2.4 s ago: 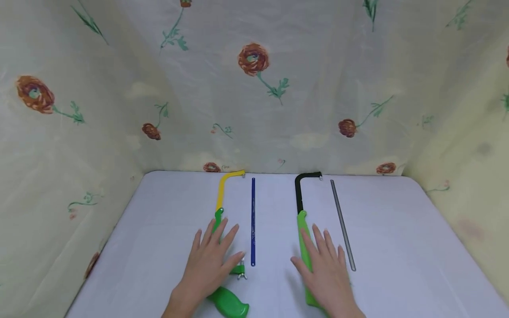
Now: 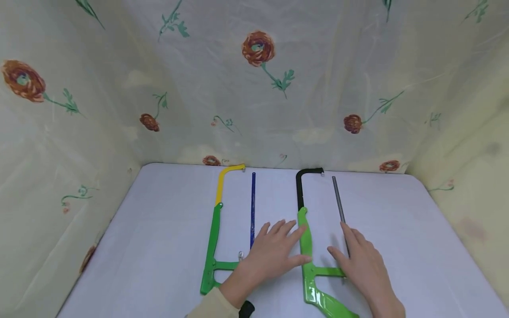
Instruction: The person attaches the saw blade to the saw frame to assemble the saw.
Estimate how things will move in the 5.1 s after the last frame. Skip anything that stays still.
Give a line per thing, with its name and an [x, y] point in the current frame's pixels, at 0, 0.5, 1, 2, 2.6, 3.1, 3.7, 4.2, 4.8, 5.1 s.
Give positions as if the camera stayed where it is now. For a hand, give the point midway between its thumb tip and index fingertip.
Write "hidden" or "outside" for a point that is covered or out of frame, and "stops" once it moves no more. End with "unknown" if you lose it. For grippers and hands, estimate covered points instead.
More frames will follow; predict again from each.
left hand: [315, 235] [325, 242] [331, 250] [334, 264] stops
right hand: [340, 228] [345, 228] [347, 227] [350, 238] [351, 246] [353, 249] [355, 253] stops

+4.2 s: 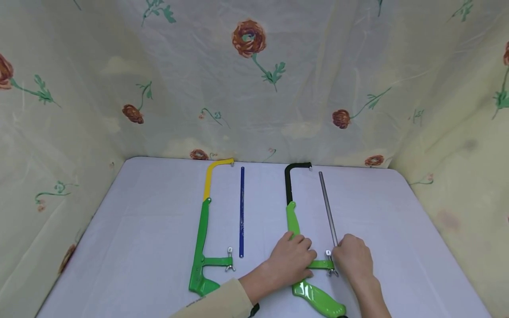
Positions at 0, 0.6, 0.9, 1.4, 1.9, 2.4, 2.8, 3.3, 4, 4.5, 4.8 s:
right hand: [342, 246] [344, 242] [344, 243] [347, 243] [345, 239] [344, 236] [343, 234] [342, 235] [340, 236] stops

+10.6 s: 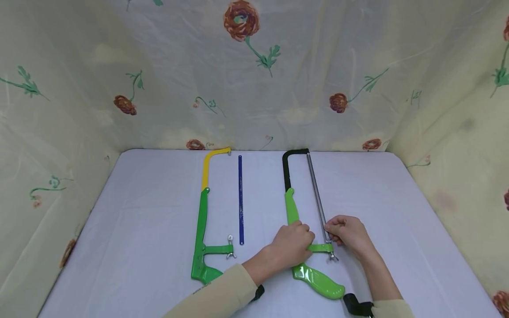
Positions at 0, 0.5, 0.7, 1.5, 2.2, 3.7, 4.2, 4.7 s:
right hand: [331, 221] [331, 223] [332, 222] [338, 247] [333, 254] [336, 254] stops

